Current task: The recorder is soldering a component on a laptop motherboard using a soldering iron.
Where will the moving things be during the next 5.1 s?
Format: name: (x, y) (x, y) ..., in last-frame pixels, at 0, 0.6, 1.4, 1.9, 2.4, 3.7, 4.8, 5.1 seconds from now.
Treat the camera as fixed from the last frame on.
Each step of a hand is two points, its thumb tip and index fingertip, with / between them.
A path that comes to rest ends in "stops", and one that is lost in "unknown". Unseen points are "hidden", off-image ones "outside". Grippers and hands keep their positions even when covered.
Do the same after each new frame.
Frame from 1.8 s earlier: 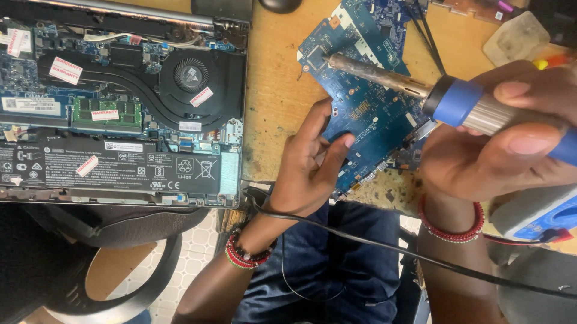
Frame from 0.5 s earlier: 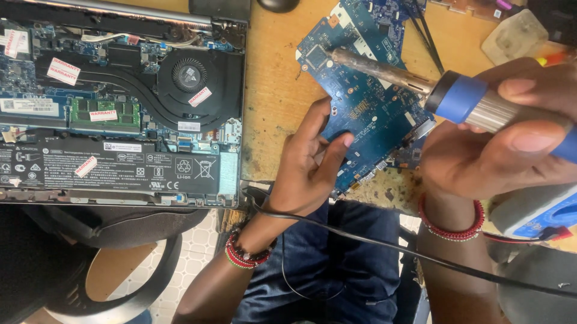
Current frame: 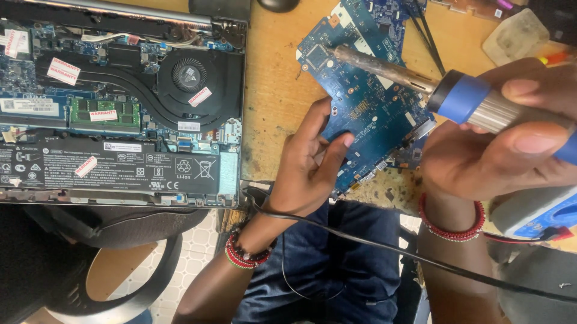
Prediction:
right hand: (537, 144)/(523, 92) (528, 146)/(517, 98) (519, 147)/(509, 105) (544, 148)/(522, 96) (529, 134)/(512, 86) (544, 138)/(525, 98) (538, 136)/(528, 102) (541, 134)/(520, 98)

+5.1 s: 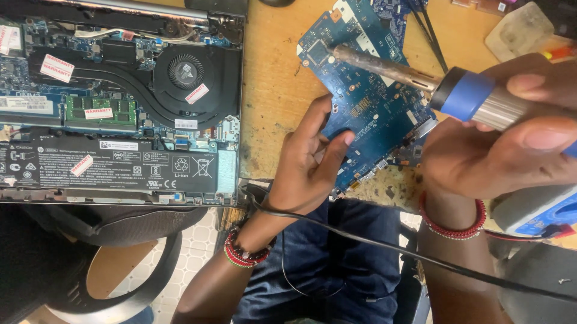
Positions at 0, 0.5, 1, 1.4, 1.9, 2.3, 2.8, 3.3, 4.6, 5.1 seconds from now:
right hand: (551, 131)/(529, 93) (537, 135)/(528, 124) (537, 135)/(537, 111) (537, 139)/(526, 117) (548, 144)/(545, 122) (540, 139)/(525, 124) (538, 141)/(526, 123) (537, 133)/(530, 99) (553, 137)/(532, 101) (533, 145)/(526, 128)

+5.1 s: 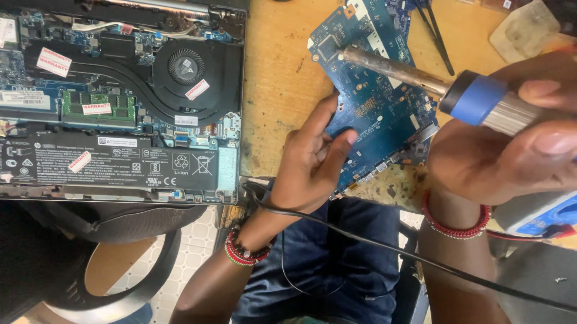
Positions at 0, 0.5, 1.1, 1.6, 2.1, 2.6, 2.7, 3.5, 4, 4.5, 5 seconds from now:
blue-handled soldering iron: (475, 99) (551, 69) outside (454, 102) (476, 99) (473, 91) (473, 90) (472, 90) (472, 94) stops
teal-blue laptop motherboard: (369, 95) (372, 95) (366, 90) (369, 77) (369, 65) stops
left hand: (355, 137)/(356, 95) (349, 134)/(340, 88) (340, 128)/(345, 94) (340, 114)/(346, 76) (342, 108)/(345, 65) (341, 109)/(344, 61) (342, 109)/(344, 63) stops
right hand: (545, 145)/(538, 128) (493, 105)/(541, 93) (537, 57)/outside (474, 117)/(526, 108) (504, 122)/(541, 114) (501, 121)/(542, 103) (505, 114)/(542, 106) (508, 108)/(547, 101) (515, 111)/(544, 108) (510, 113)/(540, 110) (504, 119)/(536, 113)

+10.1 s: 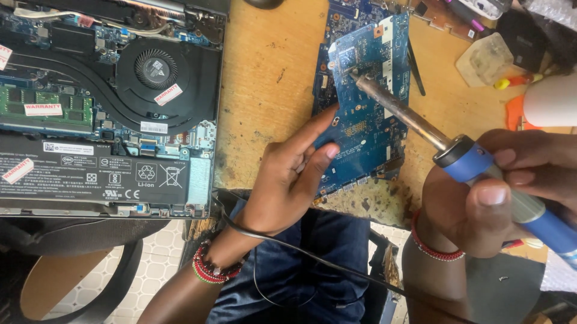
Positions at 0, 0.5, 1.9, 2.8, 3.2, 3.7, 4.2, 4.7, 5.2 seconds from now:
right hand: (490, 194)/(513, 183) (493, 188)/(517, 185) (499, 187)/(523, 189) stops

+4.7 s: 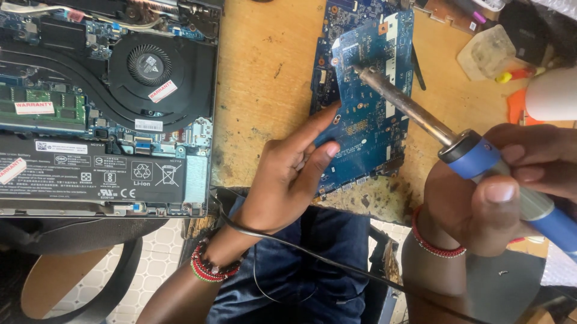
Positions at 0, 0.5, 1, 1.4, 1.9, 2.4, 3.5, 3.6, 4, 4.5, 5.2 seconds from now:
right hand: (505, 185)/(526, 186) (504, 183)/(528, 186) (503, 186)/(527, 186) (505, 185)/(528, 184) (503, 185)/(525, 188) (505, 185)/(521, 184) (512, 187)/(526, 189) (508, 187)/(525, 196) (515, 193)/(529, 189) (512, 188)/(530, 198) (514, 191)/(531, 193)

